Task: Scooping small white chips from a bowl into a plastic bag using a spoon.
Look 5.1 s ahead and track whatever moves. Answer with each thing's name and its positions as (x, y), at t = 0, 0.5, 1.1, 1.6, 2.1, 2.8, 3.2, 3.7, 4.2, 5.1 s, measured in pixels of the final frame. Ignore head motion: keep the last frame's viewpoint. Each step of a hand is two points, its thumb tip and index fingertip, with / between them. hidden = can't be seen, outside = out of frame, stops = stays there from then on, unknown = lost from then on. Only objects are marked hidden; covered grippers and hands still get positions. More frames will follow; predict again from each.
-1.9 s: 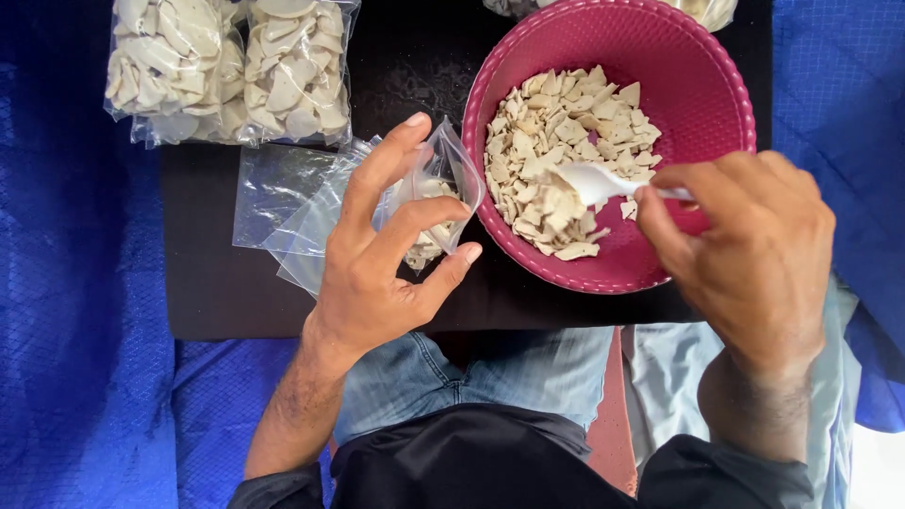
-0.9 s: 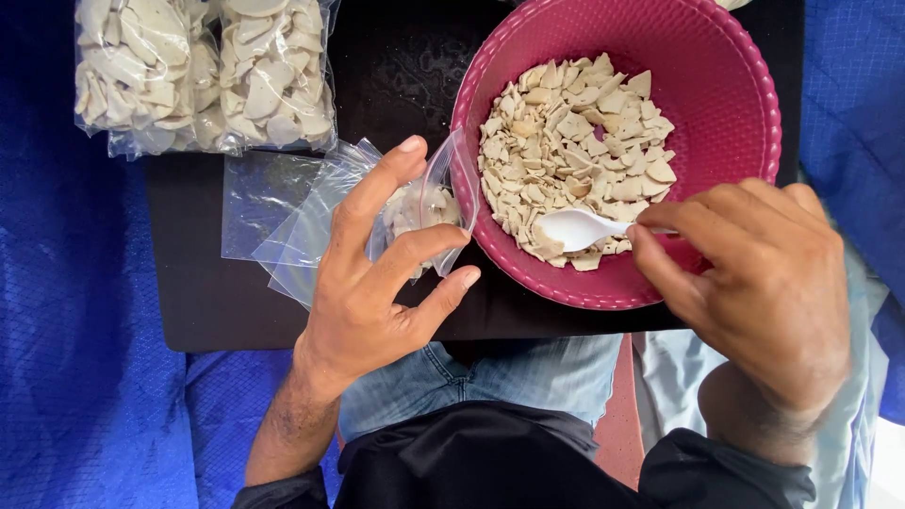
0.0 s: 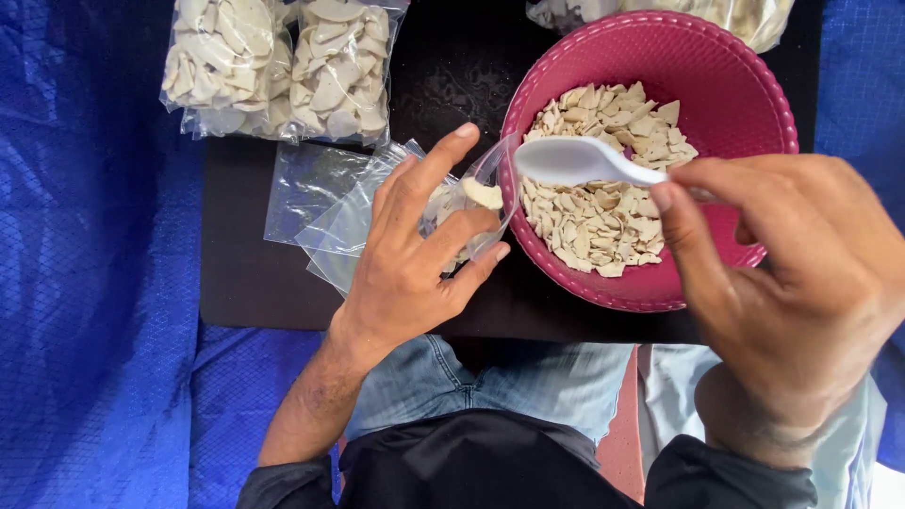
white plastic spoon: (622, 170) (600, 214) (622, 210) (609, 226) (624, 198) (597, 192) (644, 194) (612, 188) (601, 206) (602, 150)
clear zip bag partly filled with chips: (464, 202) (454, 202) (468, 208) (471, 208) (469, 216) (479, 205) (481, 207) (484, 206) (487, 205) (462, 211)
left hand: (504, 245)/(492, 230) (479, 235)/(462, 239) (483, 238)/(471, 239) (481, 248)/(476, 237) (499, 244)/(498, 238) (481, 252)/(492, 243) (483, 249)/(493, 249) (490, 246)/(494, 243) (497, 251)/(504, 242) (475, 261)/(477, 255)
right hand: (668, 181)/(688, 168) (627, 228)/(630, 217) (643, 206)/(658, 206) (638, 228)/(647, 215) (665, 200)/(677, 188) (624, 193)/(634, 185) (687, 195)/(697, 182) (637, 191)/(650, 184) (626, 210)/(634, 197) (570, 210)/(593, 136)

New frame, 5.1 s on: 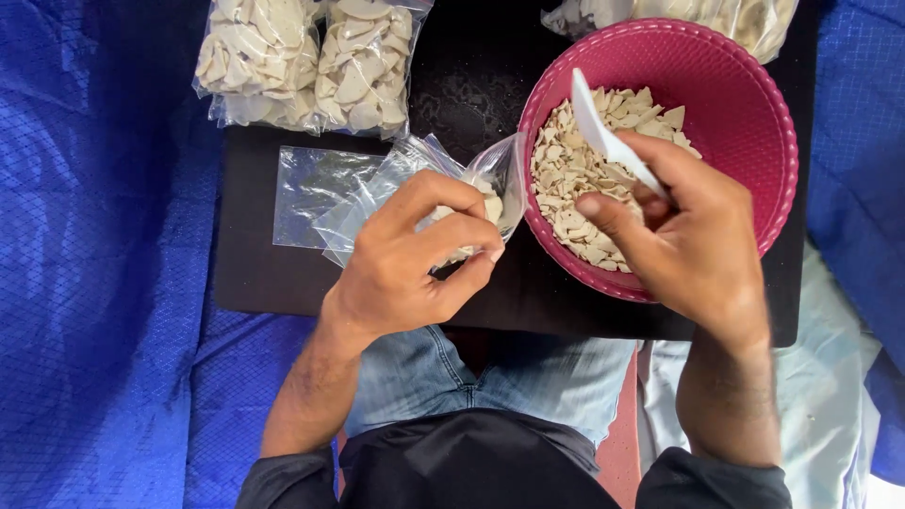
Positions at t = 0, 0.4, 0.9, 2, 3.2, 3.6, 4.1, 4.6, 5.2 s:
white plastic spoon: (617, 150) (626, 181) (686, 161) (596, 293) (615, 150) (646, 141) (707, 174) (665, 185) (654, 191)
clear zip bag partly filled with chips: (481, 202) (464, 222) (481, 224) (477, 257) (490, 225) (513, 229) (498, 228) (498, 232) (500, 244)
left hand: (491, 251)/(494, 244) (431, 258)/(382, 124) (455, 305)/(448, 239) (455, 304)/(441, 190) (536, 261)/(496, 141) (561, 276)/(511, 147) (527, 241)/(483, 140) (537, 273)/(494, 138) (523, 276)/(506, 237)
right hand: (583, 208)/(608, 137) (521, 227)/(532, 237) (571, 220)/(553, 150) (547, 273)/(551, 280) (649, 179)/(621, 115) (677, 154)/(679, 137) (747, 185)/(755, 170) (693, 189)/(700, 175) (687, 198)/(691, 181)

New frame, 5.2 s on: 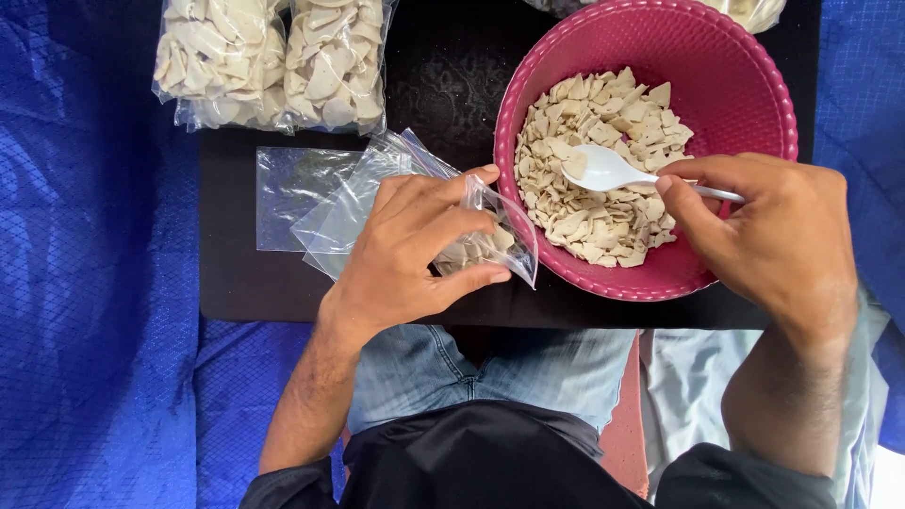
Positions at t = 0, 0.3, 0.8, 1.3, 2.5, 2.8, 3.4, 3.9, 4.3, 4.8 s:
white plastic spoon: (643, 178) (636, 212) (656, 165) (581, 187) (628, 184) (600, 201) (601, 224) (622, 220) (649, 204) (614, 223)
left hand: (508, 273)/(489, 233) (474, 248)/(471, 237) (472, 239)/(462, 227) (477, 263)/(471, 247) (477, 263)/(469, 256) (483, 266)/(477, 261) (492, 273)/(485, 264) (493, 271)/(489, 264) (481, 271)/(476, 264) (502, 272)/(495, 266)
right hand: (678, 184)/(682, 167) (676, 220)/(678, 201) (688, 179)/(698, 165) (606, 182)/(619, 176) (651, 185)/(662, 183) (628, 200)/(638, 186) (624, 229)/(632, 223) (658, 230)/(675, 216) (680, 205)/(691, 198) (641, 232)/(651, 219)

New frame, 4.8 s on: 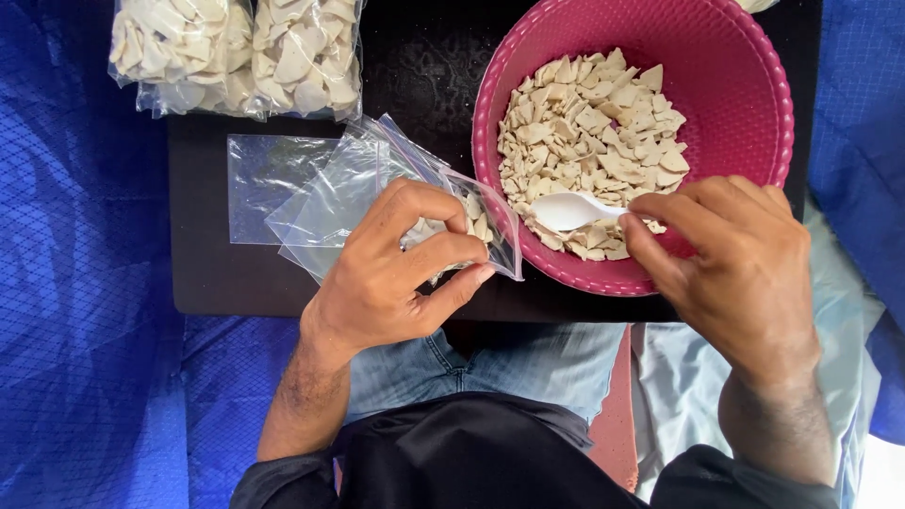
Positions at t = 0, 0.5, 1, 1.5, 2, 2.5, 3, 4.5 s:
white plastic spoon: (605, 212) (627, 214) (627, 185) (615, 196) (629, 190) (622, 170) (611, 185) (616, 198)
clear zip bag partly filled with chips: (471, 223) (473, 227) (459, 230) (444, 227) (453, 230) (453, 229) stops
left hand: (487, 265)/(479, 259) (484, 271)/(479, 262) (474, 269)/(469, 263) (453, 262)/(446, 261) (466, 265)/(462, 261) (459, 260)/(452, 256) (463, 266)/(456, 262) (492, 267)/(474, 249)
right hand: (633, 220)/(643, 207) (662, 221)/(669, 204) (669, 195)/(688, 181) (636, 193)/(650, 184) (660, 195)/(672, 176) (647, 167)/(659, 162) (638, 188)/(651, 173) (643, 196)/(659, 190)

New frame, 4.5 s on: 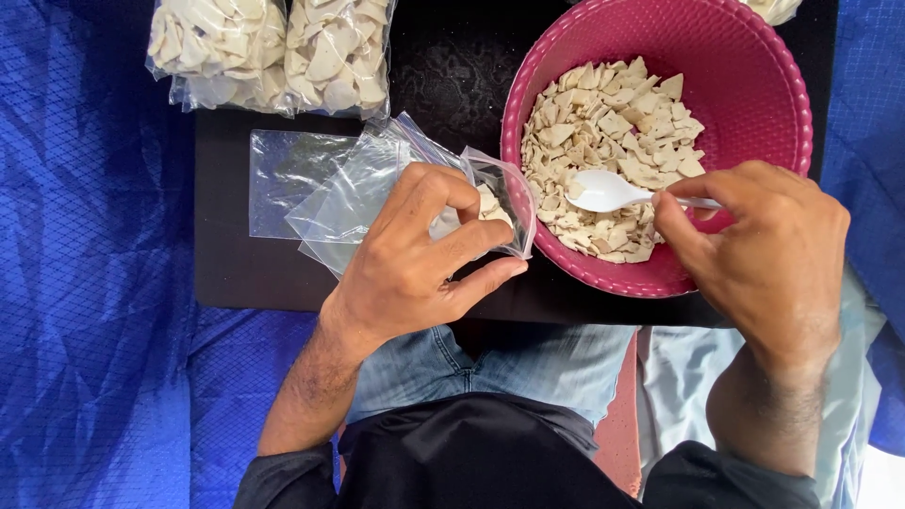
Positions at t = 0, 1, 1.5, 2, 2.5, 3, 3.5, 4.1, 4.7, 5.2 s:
white plastic spoon: (641, 197) (625, 187) (657, 179) (653, 131) (622, 148) (625, 164) (636, 221) (663, 197) (631, 155) (655, 161)
left hand: (522, 257)/(507, 238) (515, 254)/(497, 235) (519, 255)/(501, 236) (482, 202)/(470, 184) (460, 211)/(466, 203) (472, 223)/(490, 175) (470, 223)/(492, 167) (464, 220)/(489, 166) (460, 228)/(486, 180) (472, 226)/(483, 166)
right hand: (668, 196)/(685, 189) (646, 193)/(659, 179) (695, 192)/(708, 171) (679, 133)/(695, 129) (640, 149)/(656, 145) (646, 166)/(661, 159) (667, 224)/(679, 213) (694, 213)/(708, 188) (648, 156)/(662, 151) (683, 165)/(698, 152)

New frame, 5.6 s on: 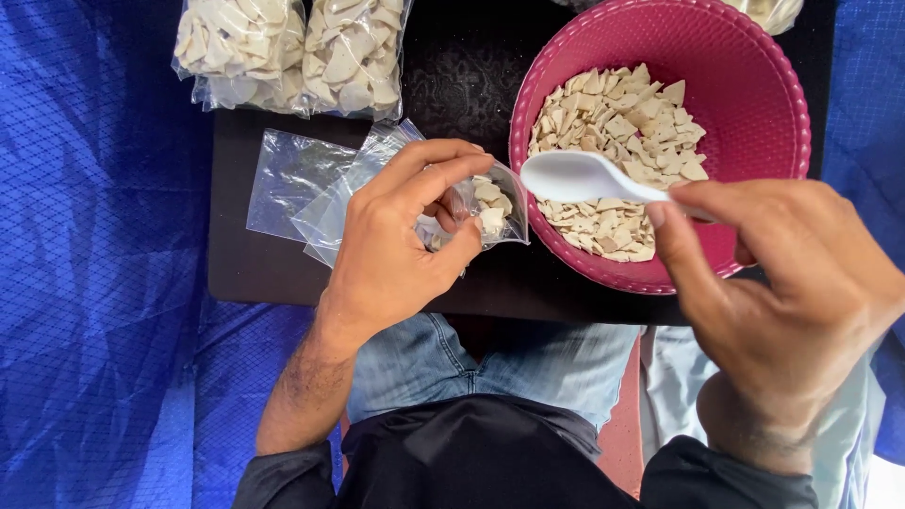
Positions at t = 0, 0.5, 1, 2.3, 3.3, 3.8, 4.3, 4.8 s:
white plastic spoon: (633, 191) (631, 178) (662, 193) (642, 201) stops
clear zip bag partly filled with chips: (484, 209) (495, 214) (494, 215) (465, 298) (437, 201) (455, 209) (477, 231) (473, 231)
left hand: (472, 224)/(490, 167) (480, 224)/(501, 173) (480, 224)/(501, 170) (427, 272)/(423, 246) (440, 264)/(410, 191) (437, 280)/(408, 192) (425, 255)/(414, 189) (416, 275)/(395, 185)
right hand: (666, 193)/(686, 187) (655, 180)/(666, 174) (696, 194)/(705, 179) (483, 331)/(478, 274) (459, 239)/(469, 202) (470, 243)/(479, 213) (460, 266)/(494, 198) (471, 292)/(497, 226)

